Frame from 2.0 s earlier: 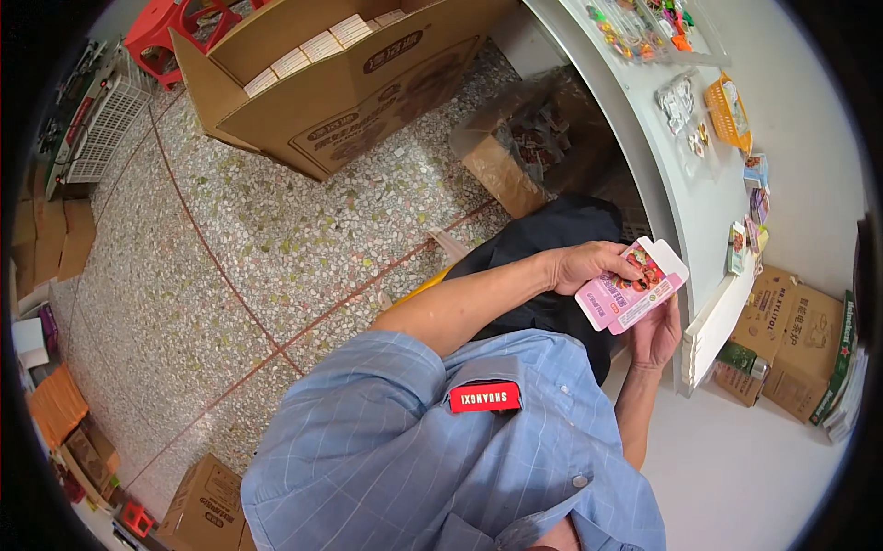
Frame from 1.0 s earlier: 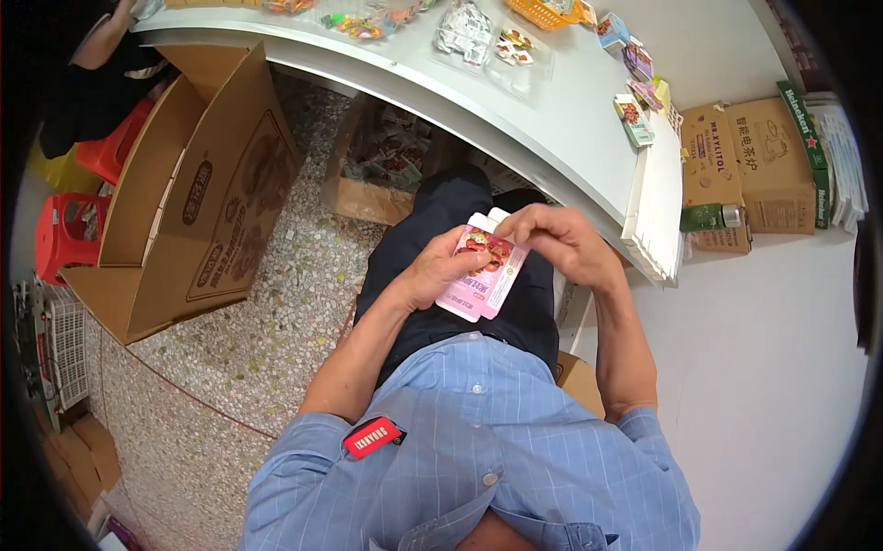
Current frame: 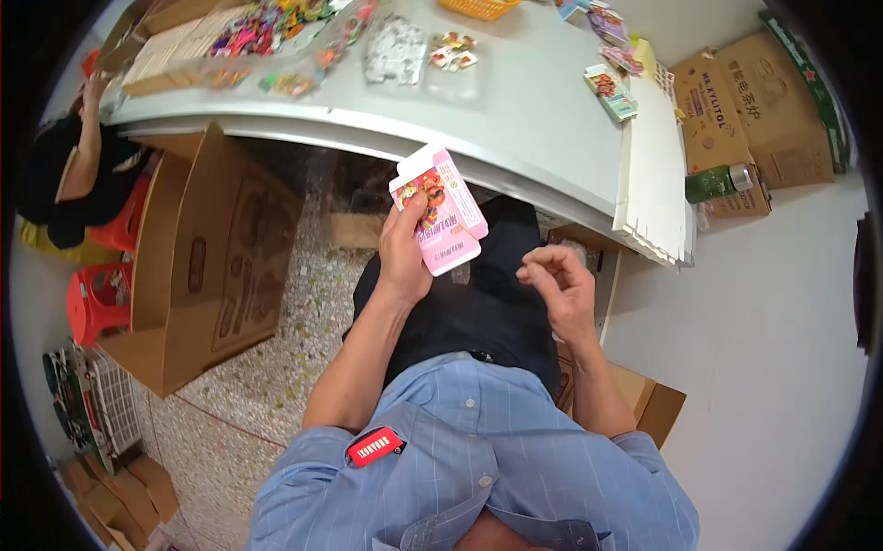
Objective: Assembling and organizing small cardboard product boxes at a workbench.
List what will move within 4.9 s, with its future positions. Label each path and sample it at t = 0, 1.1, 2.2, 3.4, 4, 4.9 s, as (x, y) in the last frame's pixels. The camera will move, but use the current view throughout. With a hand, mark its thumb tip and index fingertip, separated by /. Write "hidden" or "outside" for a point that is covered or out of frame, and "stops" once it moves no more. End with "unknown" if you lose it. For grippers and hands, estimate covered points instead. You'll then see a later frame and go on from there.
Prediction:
stack of flat pink boxes: (437, 209) (592, 95) (577, 71) stops
stack of flat orange boxes: hidden outside outside outside (585, 34) (568, 87)
left hand: (419, 197)/(435, 185) (580, 113)/(558, 118) (565, 93)/(555, 85) (574, 104)/(568, 94) (552, 68)/(524, 34) (550, 105)/(543, 84)
right hand: (529, 269)/(527, 260) (592, 91)/(608, 100) (580, 55)/(595, 67) outside (574, 50)/(575, 40) (562, 110)/(552, 84)

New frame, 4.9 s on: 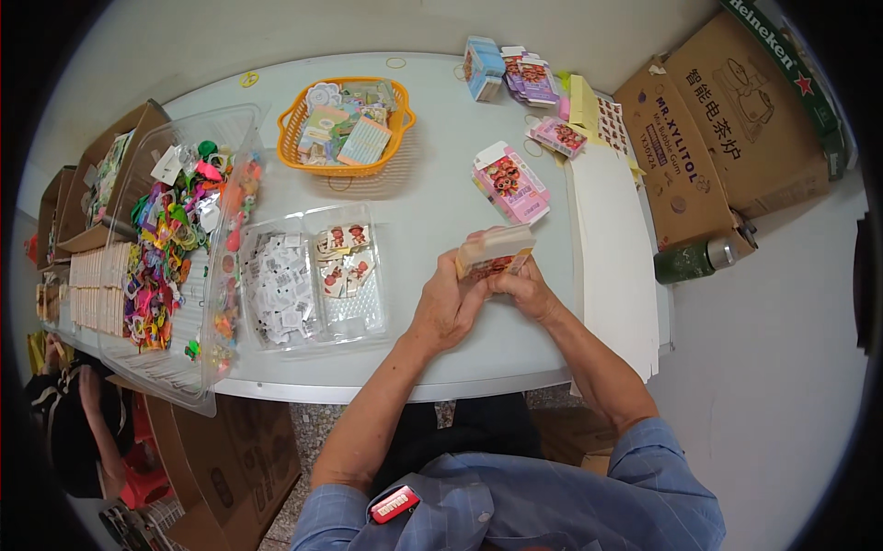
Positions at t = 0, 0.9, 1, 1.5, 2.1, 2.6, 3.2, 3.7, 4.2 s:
stack of flat orange boxes: (495, 255) (455, 247) (451, 247) (487, 271) (499, 387) (509, 445) (476, 440) (450, 404) (495, 403)
thin rubber band: (533, 147) (535, 156) (535, 156) (547, 213) (538, 364) (539, 374) (513, 405) (488, 432) hidden
left hand: (478, 284)/(465, 254) (457, 273)/(447, 253) (455, 273)/(446, 252) (484, 293)/(486, 261) (486, 399)/(503, 358) (494, 452)/(506, 421) (466, 435)/(476, 412) (434, 404)/(452, 384) (485, 410)/(482, 385)
right hand: (494, 285)/(477, 243) (536, 156)/(540, 153) (532, 154)/(538, 155) (555, 209)/(554, 222) (545, 356)/(531, 363) (547, 380)/(545, 363) (517, 440)/(508, 445) (512, 459)/(510, 466) (501, 407)/(493, 376)

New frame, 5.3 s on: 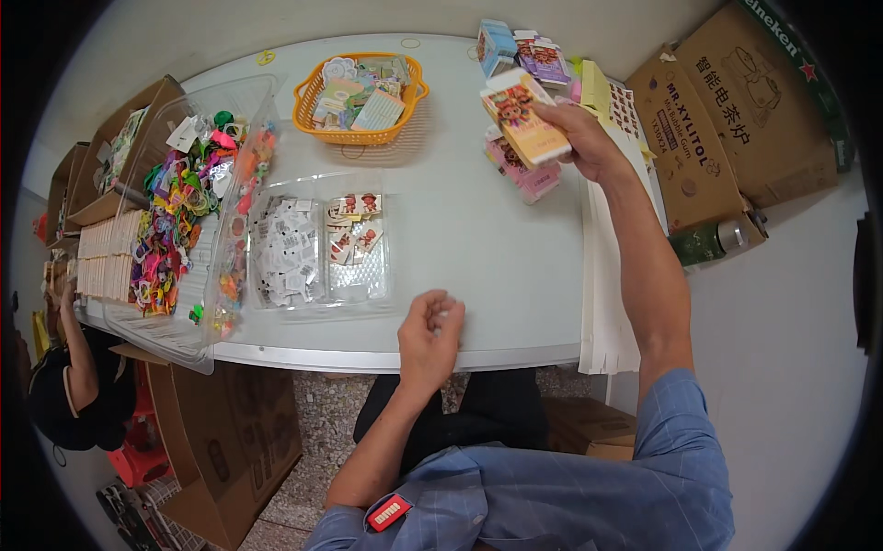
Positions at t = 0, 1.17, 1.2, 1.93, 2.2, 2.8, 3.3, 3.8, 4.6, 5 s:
stack of flat pink boxes: (524, 171) (543, 164) (541, 163) (443, 72) (464, 24) (482, 12) stops
stack of flat orange boxes: (524, 118) (544, 193) (543, 191) (439, 39) (445, 30) (452, 30) (452, 30) hidden hidden hidden
stack of flat green boxes: hidden (546, 149) (544, 148) (487, 46) (471, 22) (481, 37) stops
small pink printed box: (575, 116) (575, 116) (575, 116) (575, 116) (575, 116) (575, 116) (553, 129) (475, 7) (461, 24) (461, 24)
stack of flat purple boxes: (544, 61) (544, 61) (544, 61) (544, 61) (544, 61) (544, 61) (544, 61) (544, 61) (532, 90) (551, 82)
left hand: (465, 304)/(452, 289) (522, 218)/(506, 162) (521, 218)/(505, 164) (479, 174)/(460, 163) (487, 181)/(474, 170) (490, 187)/(481, 175) (496, 184)/(487, 169) (489, 157)/(478, 134) stops
right hand: (540, 109)/(534, 124) (536, 225)/(523, 176) (535, 225)/(523, 177) (440, 46)/(435, 62) (439, 38)/(456, 49) (503, 67)/(523, 47) (557, 148)/(566, 113) (461, 19)/outside (525, 76)/(540, 88) (545, 67)/(552, 73)

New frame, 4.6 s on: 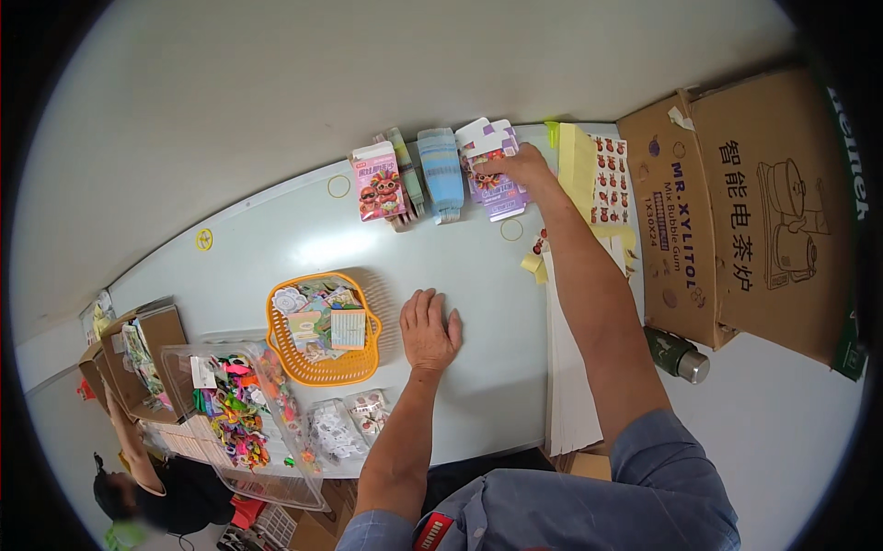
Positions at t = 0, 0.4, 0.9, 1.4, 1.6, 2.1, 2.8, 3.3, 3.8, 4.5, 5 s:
stack of flat purple boxes: (494, 168) (513, 180) (511, 345) (494, 391) (492, 397) (490, 406) (478, 404) (483, 402) (476, 430) (462, 446) (462, 449)
left hand: (454, 314)/(441, 296) (456, 316)/(444, 298) (484, 354)/(485, 326) (494, 418)/(475, 388) (484, 420)/(470, 394) (477, 428)/(473, 406) (464, 421)/(457, 403) (455, 421)/(444, 403) (424, 442)/(446, 417) (425, 459)/(449, 437) (433, 456)/(454, 429)
right hand: (480, 169)/(504, 160) (502, 178)/(513, 163) (509, 350)/(504, 323) (504, 391)/(490, 376) (503, 391)/(485, 378) (506, 395)/(484, 388) (488, 407)/(481, 382) (509, 395)/(496, 373) (506, 426)/(481, 401) (467, 465)/(453, 423) (471, 457)/(470, 433)

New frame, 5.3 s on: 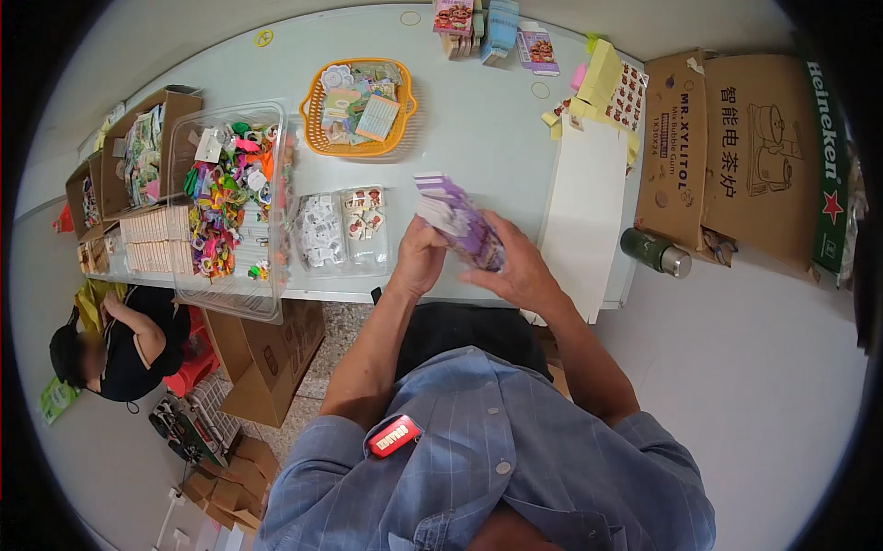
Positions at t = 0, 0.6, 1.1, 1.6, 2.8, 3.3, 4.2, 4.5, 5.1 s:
stack of flat purple boxes: (458, 222) (470, 211) (473, 209) (470, 210) (470, 216) (479, 205) (471, 260) (465, 281) (474, 326)
left hand: (442, 235)/(454, 198) (445, 168)/(451, 170) (456, 178)/(462, 174) (460, 192)/(462, 175) (483, 218)/(465, 183) (441, 204)/(423, 188) (445, 227)/(485, 234) (439, 248)/(482, 262) (445, 282)/(488, 297)
right hand: (473, 261)/(483, 217) (482, 231)/(491, 200) (480, 233)/(490, 189) (478, 231)/(479, 189) (481, 227)/(483, 199) (479, 226)/(493, 205) (490, 235)/(480, 207) (483, 249)/(476, 215) (489, 300)/(483, 272)

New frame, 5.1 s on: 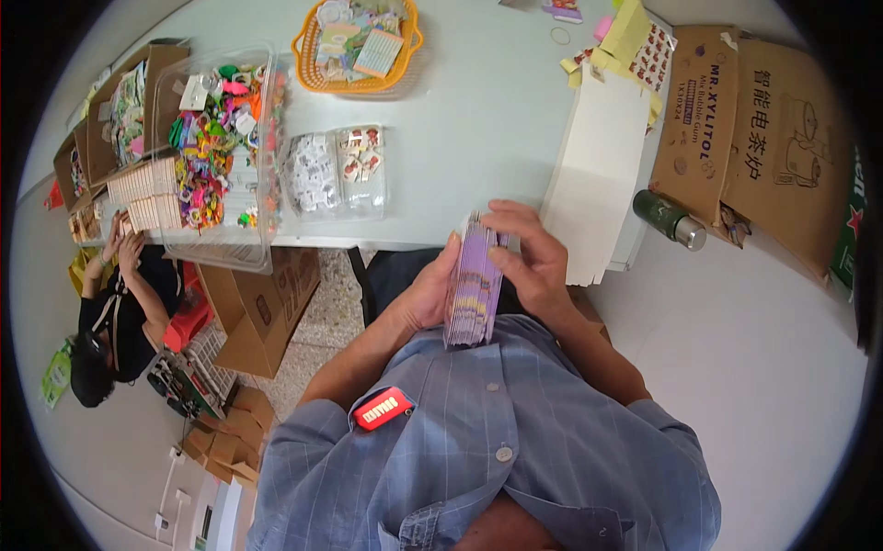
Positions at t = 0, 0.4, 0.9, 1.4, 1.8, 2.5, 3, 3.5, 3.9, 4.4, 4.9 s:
stack of flat purple boxes: (476, 281) (466, 223) (432, 170) (436, 168) (454, 164) (443, 218) (438, 213) (415, 174) (415, 167) (402, 163) (419, 151)
thin rubber band: (559, 36) (559, 36) (559, 36) (532, 50) (524, 82) (496, 185) hidden hidden hidden hidden hidden
left hand: (446, 231)/(492, 249) (447, 197)/(461, 195) (421, 161)/(426, 157) (417, 162)/(436, 151) (432, 156)/(452, 142) (429, 210)/(445, 193) (439, 206)/(435, 194) (389, 162)/(410, 147) (383, 151)/(404, 137) (374, 153)/(395, 137) (394, 142)/(418, 131)
right hand: (495, 254)/(489, 223) (477, 202)/(492, 165) (556, 54)/(566, 44) (547, 49)/(548, 54) (494, 147)/(488, 153) (542, 142)/(533, 142) (465, 206)/(459, 205) (459, 257)/(455, 252) (476, 226)/(470, 223) (443, 260)/(437, 254) (441, 249)/(439, 238)

